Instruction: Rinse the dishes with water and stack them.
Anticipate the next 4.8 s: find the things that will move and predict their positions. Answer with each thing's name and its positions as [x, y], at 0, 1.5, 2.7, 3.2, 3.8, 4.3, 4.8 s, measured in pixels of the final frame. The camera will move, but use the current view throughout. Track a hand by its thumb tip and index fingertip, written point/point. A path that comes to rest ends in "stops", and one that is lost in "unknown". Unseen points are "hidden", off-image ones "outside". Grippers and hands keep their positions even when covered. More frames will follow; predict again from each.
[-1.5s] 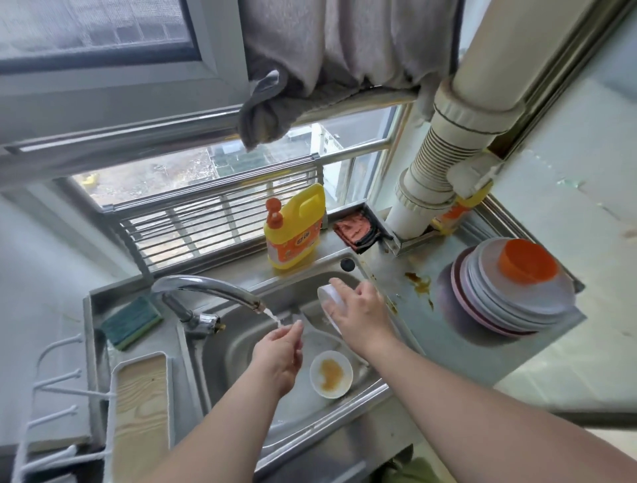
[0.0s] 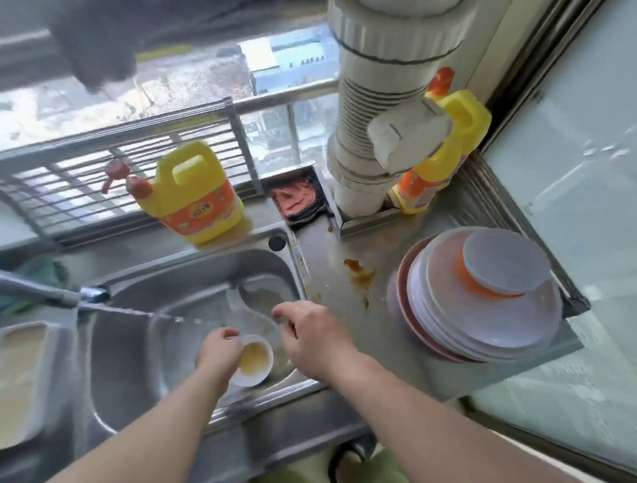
small white bowl: [251, 361] [170, 315] [146, 321] [150, 332] [158, 331] [145, 324] [151, 322]
left hand: [236, 346]/[241, 336] [145, 314]/[173, 320] [123, 333]/[142, 320] [128, 319]/[164, 326] [143, 306]/[166, 312] [116, 354]/[139, 302] [135, 309]/[165, 302]
right hand: [284, 322]/[272, 312] [174, 337]/[175, 300] [155, 304]/[160, 296] [168, 320]/[157, 300] [176, 291]/[173, 306] [172, 303]/[164, 310] [153, 287]/[148, 286]

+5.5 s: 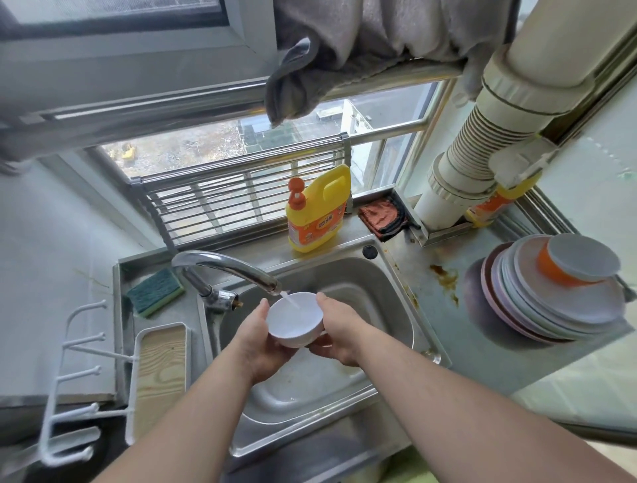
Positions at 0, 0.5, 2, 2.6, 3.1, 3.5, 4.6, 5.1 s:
small white bowl: [295, 320] [333, 299] [609, 247] [599, 251] hidden hidden hidden hidden
white dish brush: hidden hidden [373, 315] [373, 315] [333, 313] [313, 323] [272, 306] [315, 304]
left hand: [265, 302]/[298, 311] [311, 300]/[304, 291] [589, 268]/[590, 238] [355, 326]/[360, 325] [284, 379]/[282, 380] [293, 382]/[291, 381] [273, 313]/[283, 308] [309, 323]/[319, 318]
right hand: [317, 295]/[307, 308] [337, 296]/[338, 267] outside/[612, 247] [411, 305]/[400, 298] [355, 339]/[352, 334] [344, 335]/[337, 329] [273, 303]/[274, 311] [333, 309]/[334, 314]

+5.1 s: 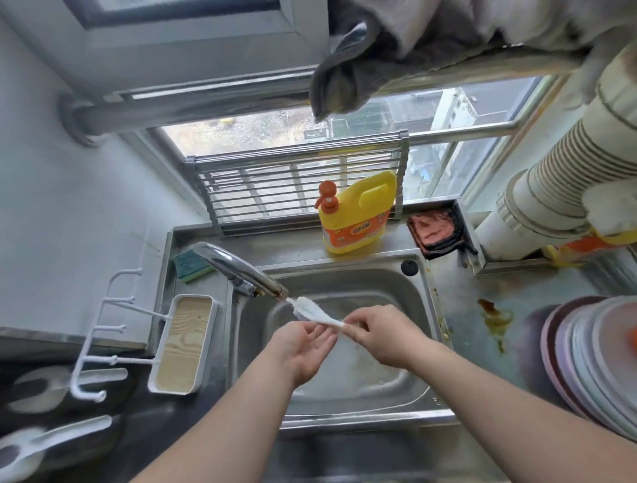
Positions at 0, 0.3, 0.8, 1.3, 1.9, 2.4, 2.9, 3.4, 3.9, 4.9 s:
white dish brush: [323, 317] [338, 332] [331, 320] [321, 321] [319, 327] [320, 305] [318, 309] [289, 317] [268, 317] [325, 351]
left hand: [319, 331]/[331, 328] [314, 319]/[331, 329] [304, 315]/[311, 312] [294, 329]/[303, 312] [285, 325]/[297, 323] [290, 321]/[298, 310] [289, 327]/[298, 325] [253, 318]/[267, 319] [230, 308]/[234, 306] [351, 362]/[357, 345]
right hand: [342, 326]/[345, 330] [360, 350]/[361, 340] [367, 344]/[366, 333] [360, 333]/[361, 325] [356, 338]/[361, 337] [371, 295]/[362, 303] [362, 295]/[356, 299] [331, 304]/[331, 307] [300, 334]/[293, 338] [347, 347]/[354, 341]

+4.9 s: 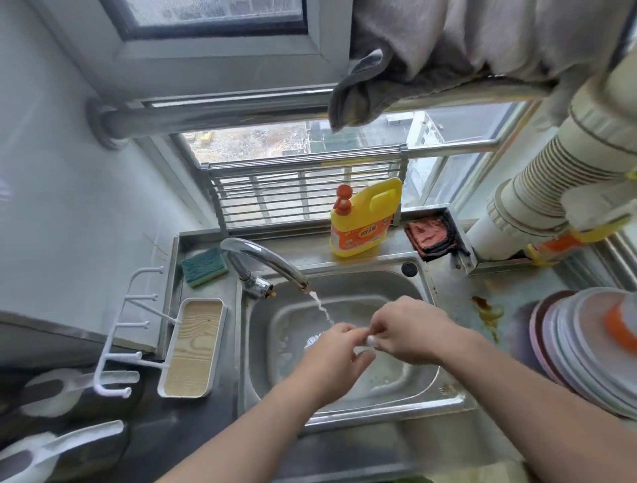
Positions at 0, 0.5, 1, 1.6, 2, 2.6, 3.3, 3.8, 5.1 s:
white dish brush: [343, 343] [325, 251] [201, 178] outside [24, 92] [25, 108] hidden hidden hidden
red and black dishcloth: [431, 236] [431, 236] [431, 236] [431, 236] [431, 236] [431, 236] [426, 234] [437, 273] [486, 324]
left hand: [370, 350]/[373, 336] [317, 269]/[319, 282] [146, 149]/[176, 156] outside outside [308, 320]/[300, 320] [404, 340]/[412, 325] [459, 279]/[441, 256] [392, 355]/[402, 337]
right hand: [368, 335]/[371, 331] [334, 209]/[338, 193] [249, 237]/[204, 206] outside [61, 156]/[52, 113] [351, 252]/[346, 231] [444, 259]/[431, 244] [454, 256]/[456, 260] [480, 342]/[486, 319]

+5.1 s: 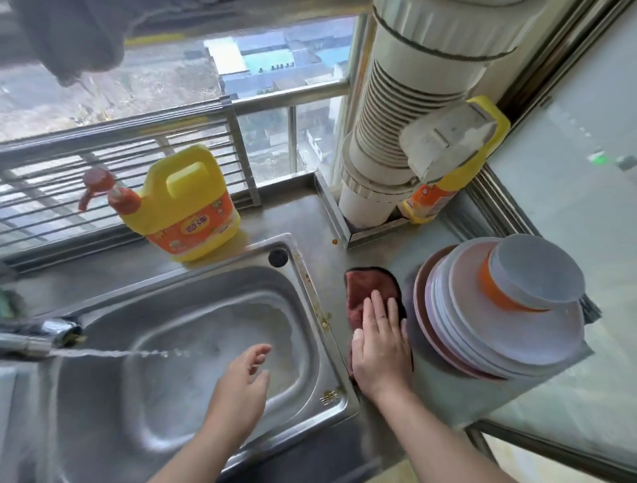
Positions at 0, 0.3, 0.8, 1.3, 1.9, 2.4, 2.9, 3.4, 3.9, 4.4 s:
red and black dishcloth: [372, 303] [319, 310] [301, 220] [323, 339] [316, 385] [141, 477] [283, 390] [166, 323] [129, 327] hidden
left hand: [263, 373]/[272, 348] [260, 382]/[266, 360] [241, 404]/[243, 373] [198, 416]/[204, 396] [124, 456]/[135, 442] [95, 480]/[110, 446] [111, 468]/[115, 455] [120, 473]/[117, 451] [124, 477]/[119, 452] [125, 478]/[120, 455]
right hand: [361, 330]/[369, 298] [314, 345]/[314, 314] [286, 247]/[303, 216] [328, 394]/[322, 357] [313, 419]/[305, 414] outside [242, 358]/[262, 369] [100, 331]/[123, 320] [72, 325]/[95, 314] [43, 316]/[29, 331]

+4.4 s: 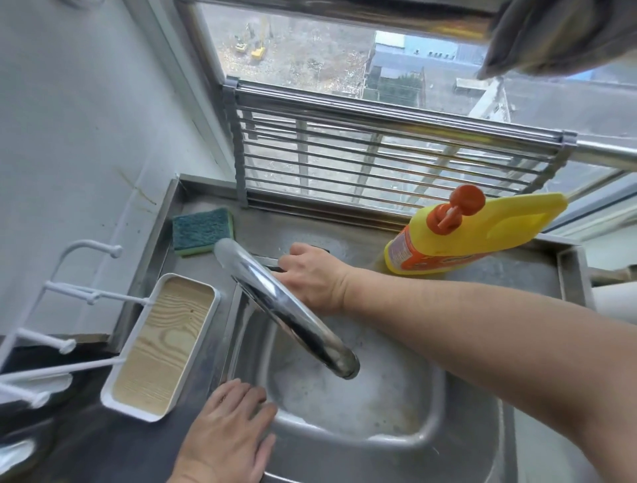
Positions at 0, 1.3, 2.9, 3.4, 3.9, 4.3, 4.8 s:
red and black dishcloth: hidden [312, 320] hidden [483, 468] [483, 468] [483, 468] hidden
yellow dish soap pump bottle: [464, 235] [464, 235] [464, 235] [484, 243] outside hidden outside
right hand: [283, 277]/[273, 289] [269, 286]/[302, 309] unknown

